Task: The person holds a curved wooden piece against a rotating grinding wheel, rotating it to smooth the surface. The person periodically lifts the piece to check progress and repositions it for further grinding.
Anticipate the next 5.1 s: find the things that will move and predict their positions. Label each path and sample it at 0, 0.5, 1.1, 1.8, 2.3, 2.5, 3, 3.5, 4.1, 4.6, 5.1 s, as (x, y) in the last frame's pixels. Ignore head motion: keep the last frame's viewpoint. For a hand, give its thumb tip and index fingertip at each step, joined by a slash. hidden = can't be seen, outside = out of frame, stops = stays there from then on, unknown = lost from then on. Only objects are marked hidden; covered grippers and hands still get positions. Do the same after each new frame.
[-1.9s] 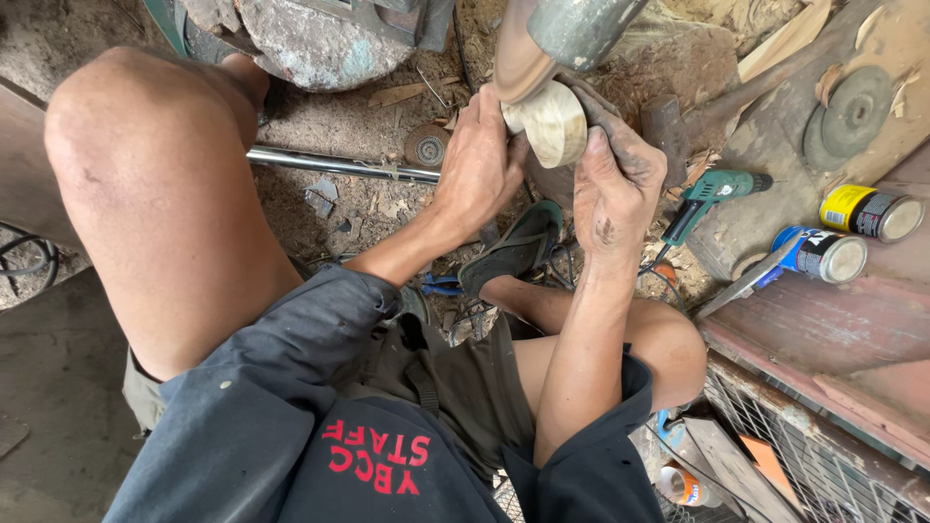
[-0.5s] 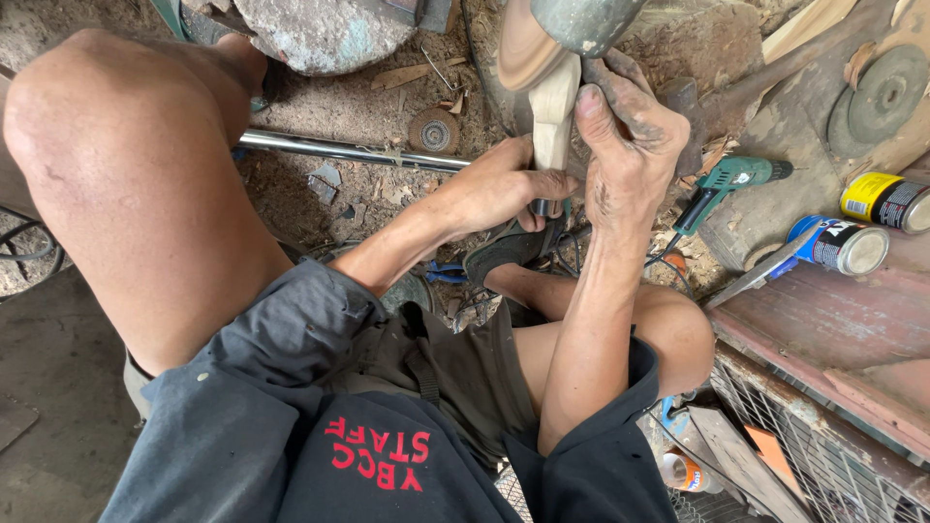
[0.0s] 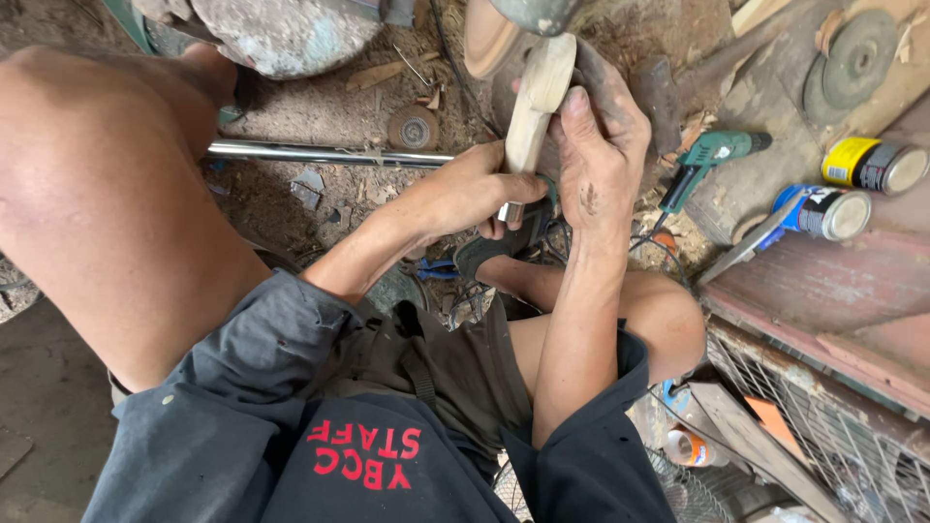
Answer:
curved pale wooden handle: (533, 116) (520, 109) (510, 124) (490, 113) (504, 120) (499, 123) (490, 112) (489, 107) (501, 130) (530, 133) (538, 128)
left hand: (545, 183)/(536, 197) (531, 181)/(515, 173) (521, 184)/(511, 195) (483, 141)/(474, 170) (491, 182)/(467, 145) (484, 189)/(462, 163) (463, 162)/(456, 155) (449, 108)/(448, 131) (483, 198)/(460, 189) (495, 214)/(470, 168) (491, 201)/(474, 159)
right hand: (575, 99)/(571, 46) (543, 114)/(553, 50) (541, 88)/(557, 25) (533, 84)/(541, 54) (544, 116)/(564, 55) (534, 114)/(557, 48) (526, 95)/(540, 43) (525, 94)/(533, 56) (531, 116)/(541, 52) (570, 156)/(592, 83) (568, 157)/(593, 78)

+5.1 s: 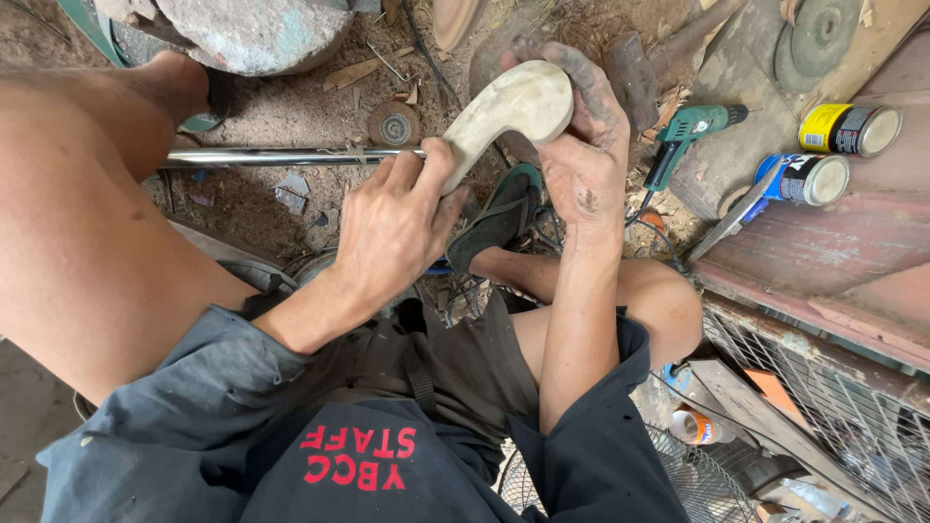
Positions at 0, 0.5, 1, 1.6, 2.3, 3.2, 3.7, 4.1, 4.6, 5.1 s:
curved pale wooden handle: (501, 108) (487, 109) (466, 75) (469, 71) (472, 79) (493, 91) (501, 94) (518, 93) (521, 107) (518, 105)
left hand: (462, 187)/(439, 145) (412, 136)/(425, 81) (388, 104)/(402, 25) (410, 87)/(418, 26) (453, 116)/(449, 65) (521, 163)/(522, 143) (514, 137)/(532, 166) (509, 164)/(475, 136) (494, 186)/(473, 148) (511, 189)/(482, 131)
right hand: (535, 136)/(553, 50) (506, 108)/(534, 52) (487, 109)/(516, 32) (484, 104)/(517, 28) (486, 99)/(509, 29) (516, 51)/(513, 13) (529, 36)/(519, 16) (556, 82)/(549, 23) (579, 77)/(563, 29) (563, 86)/(549, 28)

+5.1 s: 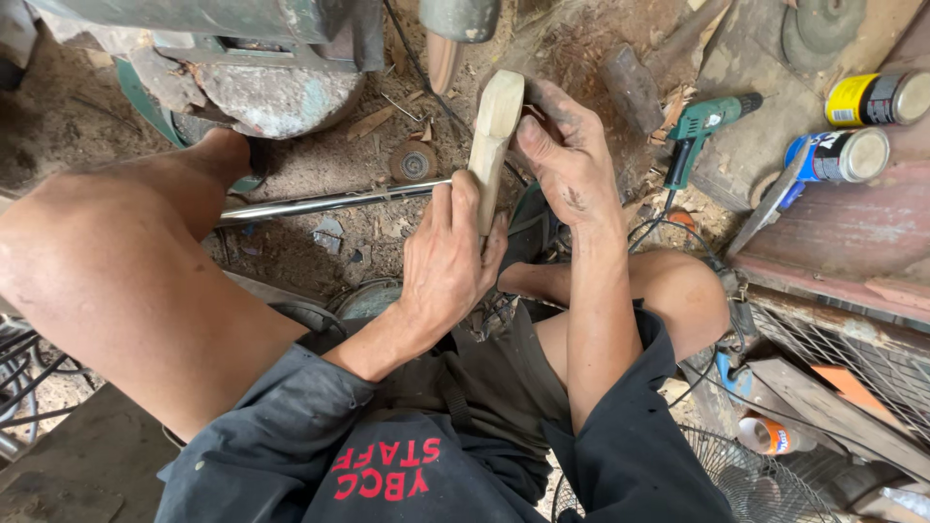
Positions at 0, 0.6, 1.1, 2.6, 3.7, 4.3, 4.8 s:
curved pale wooden handle: (491, 145) (477, 136) (471, 136) (478, 135) (480, 139) (477, 127) (477, 135)
left hand: (499, 219)/(463, 172) (511, 210)/(465, 160) (499, 210)/(462, 161) (483, 227)/(455, 167) (495, 199)/(467, 140) (503, 189)/(476, 137) (494, 195)/(473, 142)
right hand: (525, 125)/(509, 77) (489, 112)/(488, 65) (481, 101)/(484, 61) (528, 116)/(496, 82) (493, 132)/(494, 71) (476, 105)/(480, 58) (475, 96)/(481, 48)

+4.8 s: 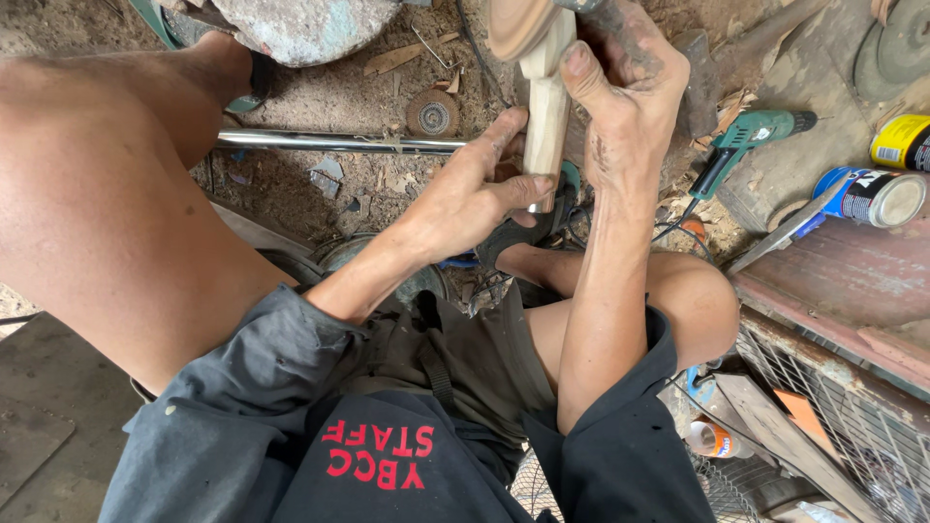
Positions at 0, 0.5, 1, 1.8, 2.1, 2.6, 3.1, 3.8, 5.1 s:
curved pale wooden handle: (548, 102) (537, 105) (542, 102) (540, 102) (534, 111) (535, 97) (555, 114) (534, 90) (524, 82)
left hand: (551, 178)/(533, 106) (523, 176)/(537, 130) (534, 186)/(531, 126) (537, 192)/(520, 144) (520, 193)/(522, 161) (524, 179)/(508, 149) (520, 209)/(504, 137) (465, 118)/(466, 63) (473, 100)/(478, 57)
right hand: (567, 54)/outside (579, 39)/(591, 0) (573, 57)/outside (567, 74)/(582, 3) (568, 61)/(575, 2) (595, 55)/(590, 3) (651, 81)/(603, 54) (600, 99)/(602, 41) (572, 87)/(584, 31)

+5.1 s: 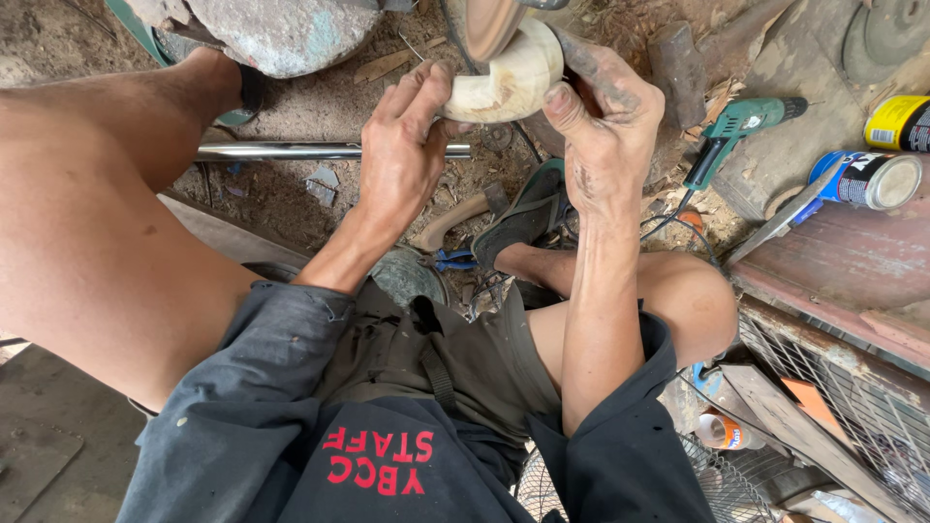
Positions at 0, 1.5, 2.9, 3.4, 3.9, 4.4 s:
curved pale wooden handle: (503, 90) (521, 93) (514, 80) (515, 84) (516, 87) (524, 110)
left hand: (456, 109)/(457, 67) (543, 185)/(544, 155) (459, 112)/(456, 63) (488, 138)/(487, 84) (519, 173)/(522, 138) (540, 187)/(551, 173)
right hand: (548, 95)/(558, 37) (548, 61)/(532, 22) (570, 77)/(567, 21) (558, 72)/(551, 25) (547, 63)/(537, 25) (546, 40)/(533, 43)

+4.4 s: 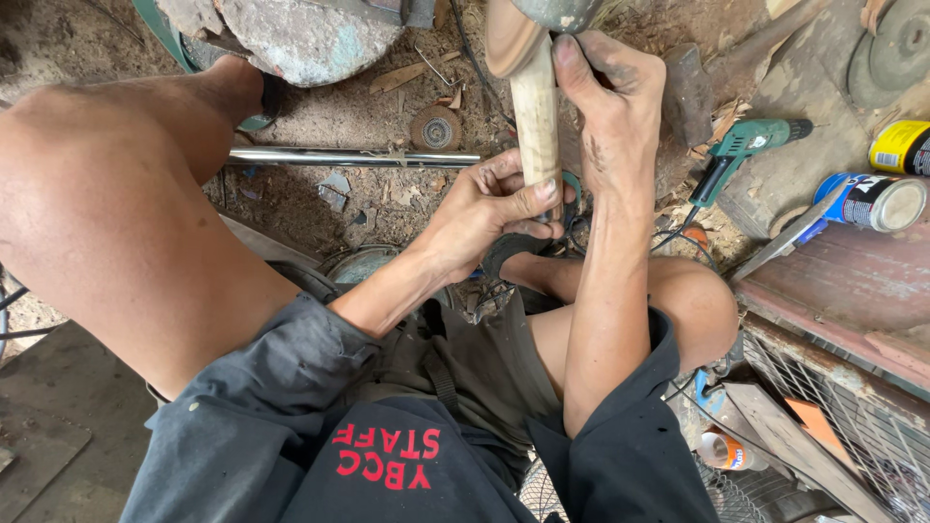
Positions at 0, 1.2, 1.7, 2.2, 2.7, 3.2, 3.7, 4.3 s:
curved pale wooden handle: (536, 113) (573, 125) (560, 117) (554, 118) (536, 80) (524, 74) stops
left hand: (551, 188)/(561, 176) (536, 231)/(560, 177) (534, 223)/(555, 163) (537, 209)/(519, 146) (459, 111)/(463, 50) (454, 93)/(462, 45) (473, 99)/(470, 51) (530, 131)/(523, 93)
right hand: (559, 46)/(546, 50) (607, 113)/(612, 30) (588, 106)/(596, 21) (595, 93)/(602, 17) (558, 99)/(594, 28) (535, 107)/(572, 28) (534, 100)/(570, 30) (549, 85)/(551, 37)

